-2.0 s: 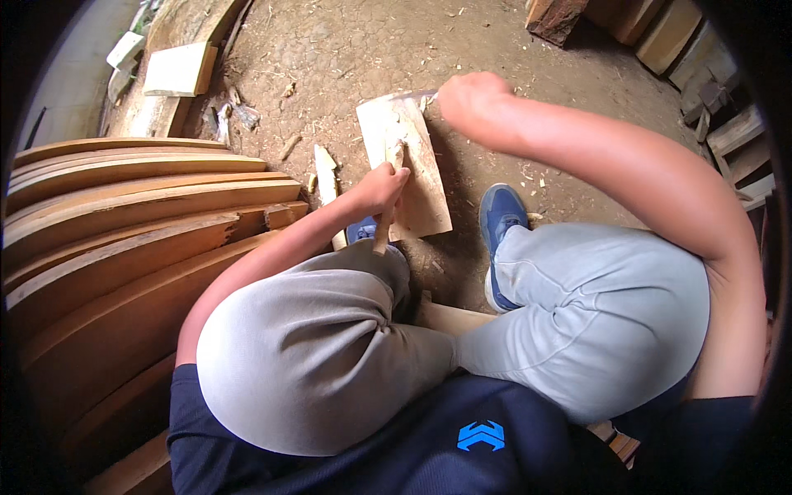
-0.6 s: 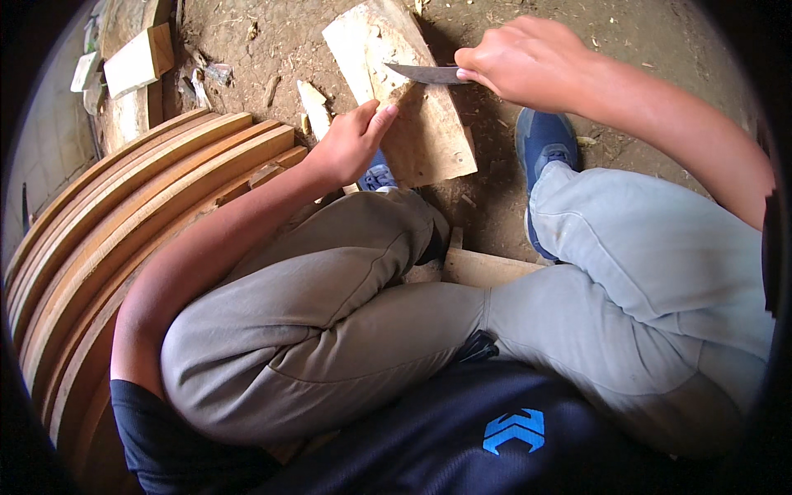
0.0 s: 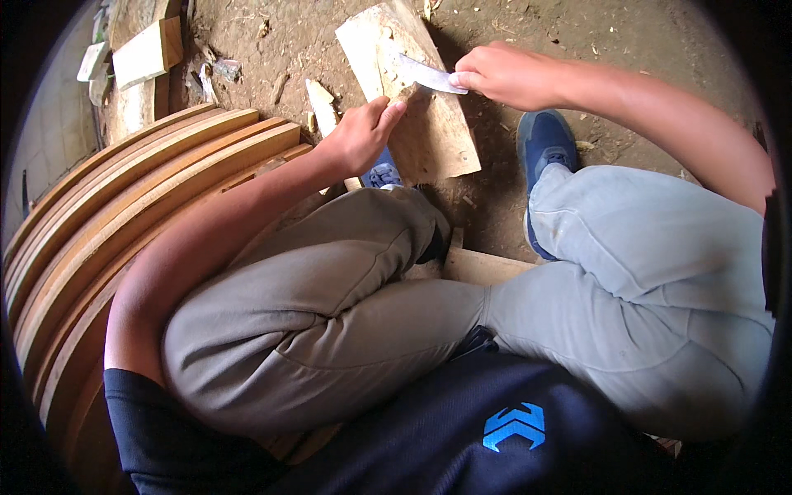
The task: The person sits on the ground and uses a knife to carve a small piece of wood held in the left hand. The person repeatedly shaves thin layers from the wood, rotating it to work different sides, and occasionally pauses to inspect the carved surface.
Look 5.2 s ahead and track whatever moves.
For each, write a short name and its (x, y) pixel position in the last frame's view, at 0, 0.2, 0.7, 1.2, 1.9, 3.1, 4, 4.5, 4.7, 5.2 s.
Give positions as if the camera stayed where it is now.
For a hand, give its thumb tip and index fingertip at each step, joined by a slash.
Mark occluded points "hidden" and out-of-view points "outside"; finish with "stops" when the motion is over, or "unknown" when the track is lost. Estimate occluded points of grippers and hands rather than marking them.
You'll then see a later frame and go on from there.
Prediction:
curved knife with wooden handle: (442, 80) (439, 67) (438, 56) (453, 69) (455, 79) (456, 40) (459, 50) (461, 46) stops
small carved wooden stick: (390, 106) (393, 103) (396, 107) (394, 104) (393, 104) (406, 112) (407, 107) (407, 102) stops
left hand: (402, 102)/(383, 124) (404, 103)/(385, 125) (405, 108)/(384, 128) (403, 101)/(383, 130) (403, 99)/(384, 130) (422, 121)/(398, 116) (417, 119)/(402, 100) (417, 116)/(403, 96) (417, 112)/(402, 91) (415, 113)/(404, 90)
right hand: (455, 79)/(476, 84) (450, 65)/(476, 83) (462, 52)/(480, 46) (473, 63)/(495, 61) (474, 75)/(493, 78) (468, 50)/(478, 47) (458, 90)/(447, 79) (454, 88)/(445, 74) (456, 89)/(445, 72) (458, 91)/(444, 66)

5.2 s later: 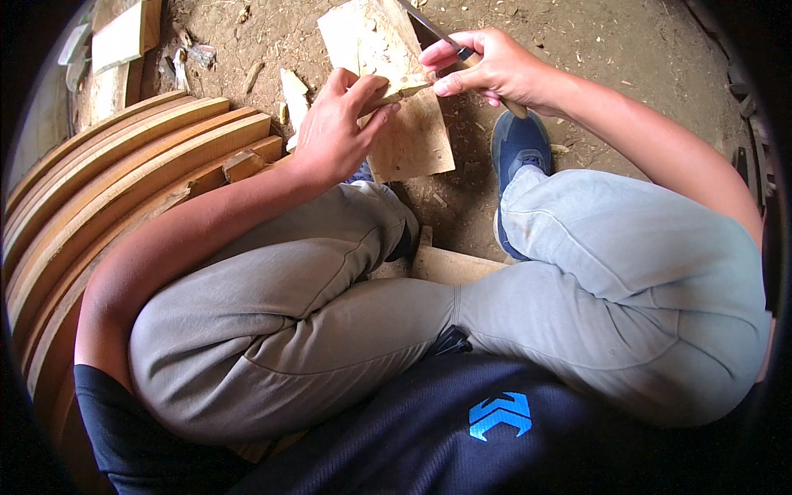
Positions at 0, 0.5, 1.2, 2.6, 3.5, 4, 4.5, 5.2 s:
curved knife with wooden handle: (452, 43) (451, 43) (442, 44) (434, 75) (424, 59) (491, 17) outside outside
small carved wooden stick: (389, 93) (389, 93) (391, 96) (370, 101) (373, 95) (377, 83) (399, 89) (418, 103)
left hand: (392, 109)/(382, 85) (393, 109)/(383, 84) (401, 109)/(393, 87) (379, 113)/(357, 118) (382, 112)/(361, 117) (384, 84)/(374, 95) (410, 105)/(395, 103) (428, 118)/(416, 108)
right hand: (439, 89)/(426, 62) (440, 90)/(426, 63) (430, 86)/(427, 72) (454, 70)/(479, 72) (437, 59)/(474, 76) (513, 22)/(527, 26) outside outside

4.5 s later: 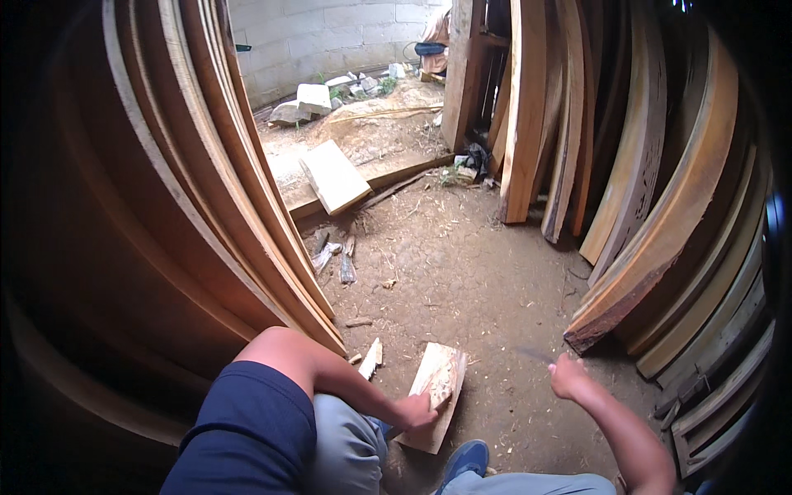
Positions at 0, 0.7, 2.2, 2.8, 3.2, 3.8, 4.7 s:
curved knife with wooden handle: (544, 360) (526, 365) (489, 352) (493, 370) (469, 403) (459, 417) (457, 417)
small carved wooden stick: (431, 401) (432, 413) (431, 426) (413, 408) (413, 420) (412, 422) (403, 428)
left hand: (432, 413)/(420, 406) (434, 424)/(426, 415) (432, 436)/(426, 423) (427, 410)/(408, 409) (424, 420)/(405, 422) stops
right hand: (549, 369)/(560, 361) (526, 374)/(537, 380) (495, 367)/(506, 359) (506, 378)/(516, 387) (482, 407)/(492, 417) (471, 424)/(483, 438) (469, 431)/(476, 436)

